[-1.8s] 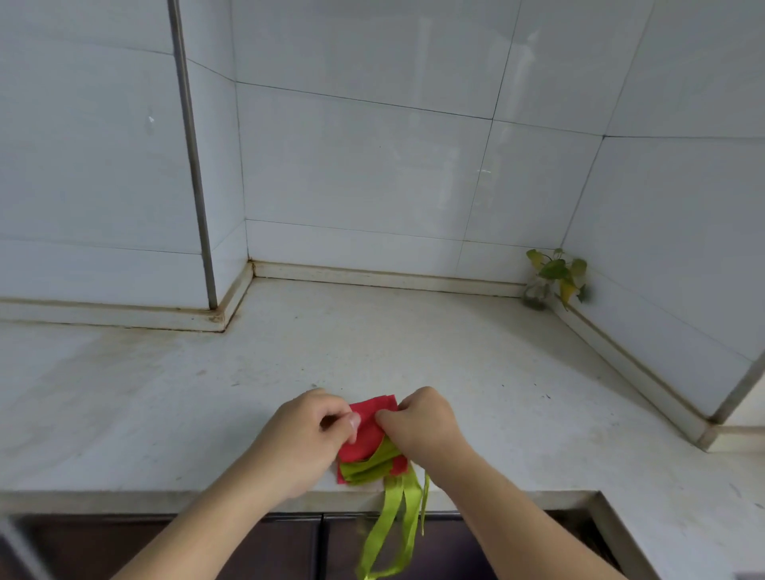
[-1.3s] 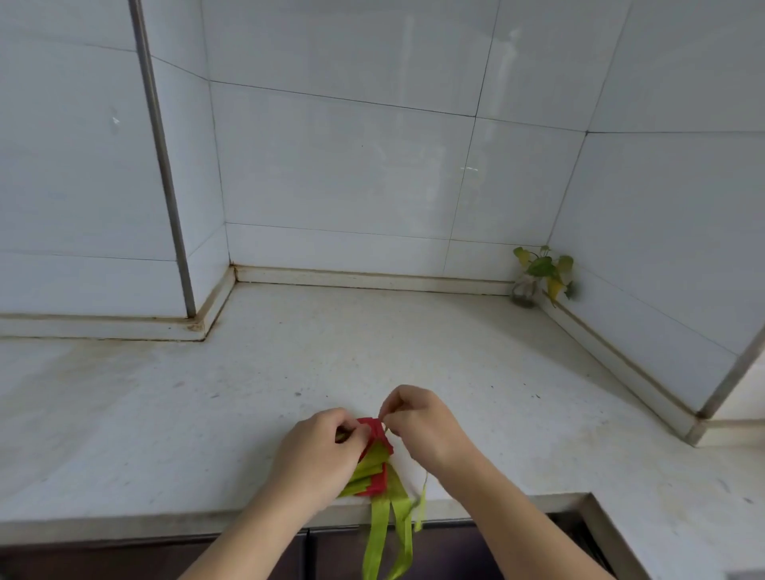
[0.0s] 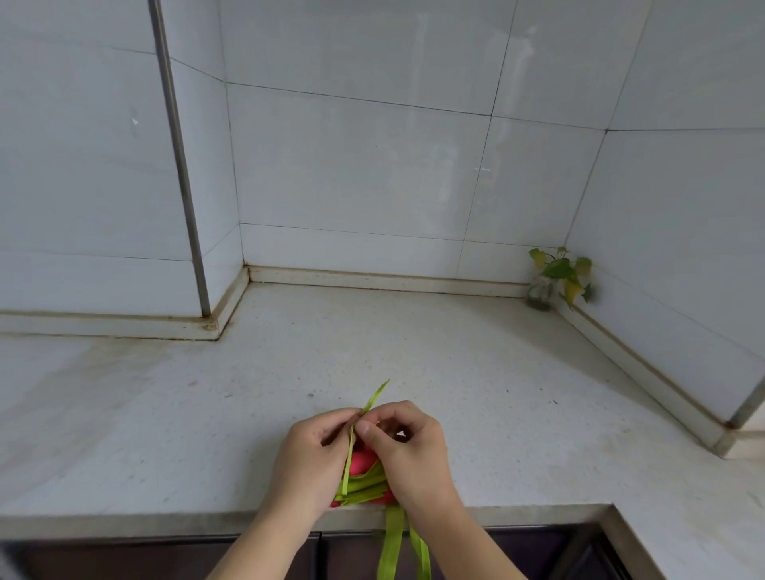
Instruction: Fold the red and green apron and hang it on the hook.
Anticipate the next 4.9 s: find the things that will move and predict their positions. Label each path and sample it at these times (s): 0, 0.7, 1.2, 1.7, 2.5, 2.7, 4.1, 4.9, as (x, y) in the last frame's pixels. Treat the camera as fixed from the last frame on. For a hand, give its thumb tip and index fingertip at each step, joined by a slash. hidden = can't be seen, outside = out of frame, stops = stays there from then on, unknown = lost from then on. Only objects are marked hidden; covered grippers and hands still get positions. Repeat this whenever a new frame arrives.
red and green apron: (363, 474) (364, 475) (367, 476) (367, 477) (370, 473) (370, 472) (367, 467) (391, 453)
left hand: (359, 422)/(379, 411) (368, 416)/(386, 424) (362, 430)/(381, 430) (361, 428)/(380, 426) (358, 426)/(374, 431) (357, 426)/(375, 429) (349, 429)/(361, 428) (323, 430)/(332, 428)
right hand: (360, 425)/(361, 426) (359, 425)/(364, 421) (372, 429)/(373, 423) (372, 437)/(373, 429) (385, 426)/(380, 418) (377, 436)/(375, 421) (388, 422)/(389, 430) (451, 426)/(453, 439)

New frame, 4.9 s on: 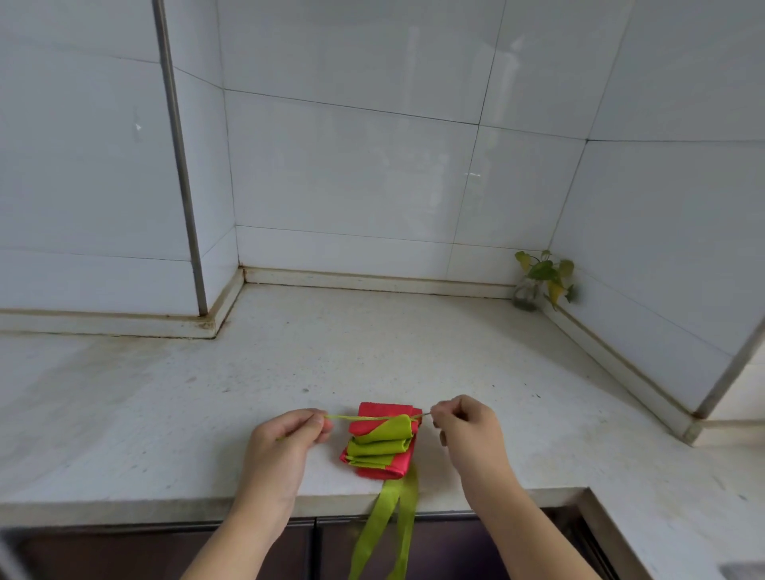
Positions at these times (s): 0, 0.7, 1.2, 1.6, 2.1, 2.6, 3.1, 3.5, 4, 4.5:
red and green apron: (382, 441) (367, 442) (362, 441) (360, 453) (365, 461) (359, 457) (362, 460) (362, 455) (364, 455) (371, 463)
left hand: (318, 420)/(327, 418) (327, 412)/(337, 422) (338, 382)/(343, 412) (335, 388)/(332, 423) (355, 423)/(378, 421) (354, 399)/(361, 394) (371, 411)/(382, 414) (360, 402)/(369, 409) (354, 412)/(361, 422) (380, 424)/(387, 436)
right hand: (439, 417)/(441, 428) (422, 406)/(419, 411) (407, 403)/(406, 405) (408, 405)/(402, 411) (382, 416)/(367, 402) (371, 423)/(366, 441) (371, 413)/(366, 436) (385, 419)/(379, 424) (411, 413)/(389, 413) (376, 396)/(366, 389)

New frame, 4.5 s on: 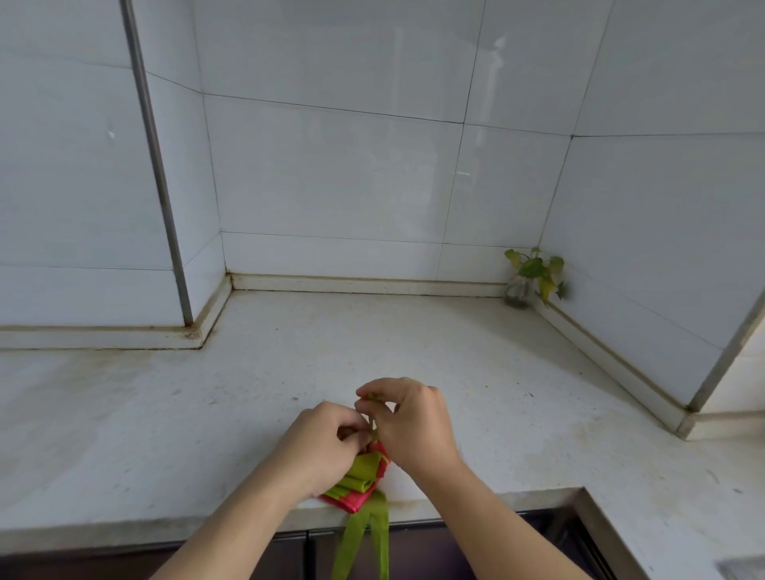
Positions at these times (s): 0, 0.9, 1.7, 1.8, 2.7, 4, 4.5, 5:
left hand: (369, 432)/(377, 444) (358, 425)/(365, 441) (366, 419)/(372, 436) (367, 418)/(372, 435) (354, 433)/(358, 442) (353, 456)/(352, 449) (357, 454)/(355, 458) (345, 452)/(349, 464)
right hand: (365, 403)/(355, 397) (385, 437)/(364, 437) (385, 439)/(371, 436) (384, 440)/(369, 435) (373, 444)/(357, 445) (367, 451)/(355, 455) (368, 454)/(357, 457) (373, 459)/(358, 458)

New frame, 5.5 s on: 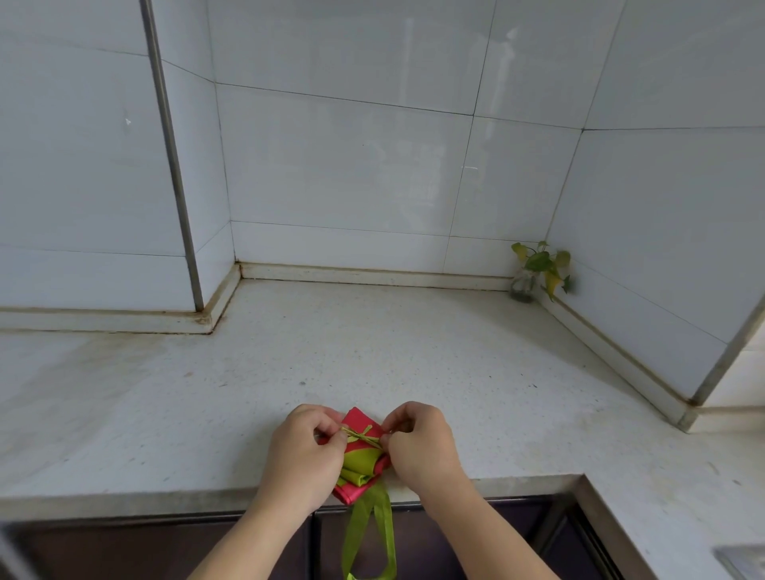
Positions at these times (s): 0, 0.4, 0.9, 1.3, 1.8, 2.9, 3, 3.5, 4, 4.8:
red and green apron: (360, 457) (357, 461) (361, 463) (348, 399) outside outside outside outside outside outside
left hand: (340, 431)/(342, 439) (357, 437)/(334, 407) (372, 457)/(356, 425) (348, 385)/(362, 388) (459, 434)/(464, 447) outside outside outside outside outside
right hand: (401, 444)/(382, 433) (379, 425)/(387, 430) (378, 427)/(379, 426) (468, 449)/(491, 480) outside/(737, 55) outside outside outside outside outside

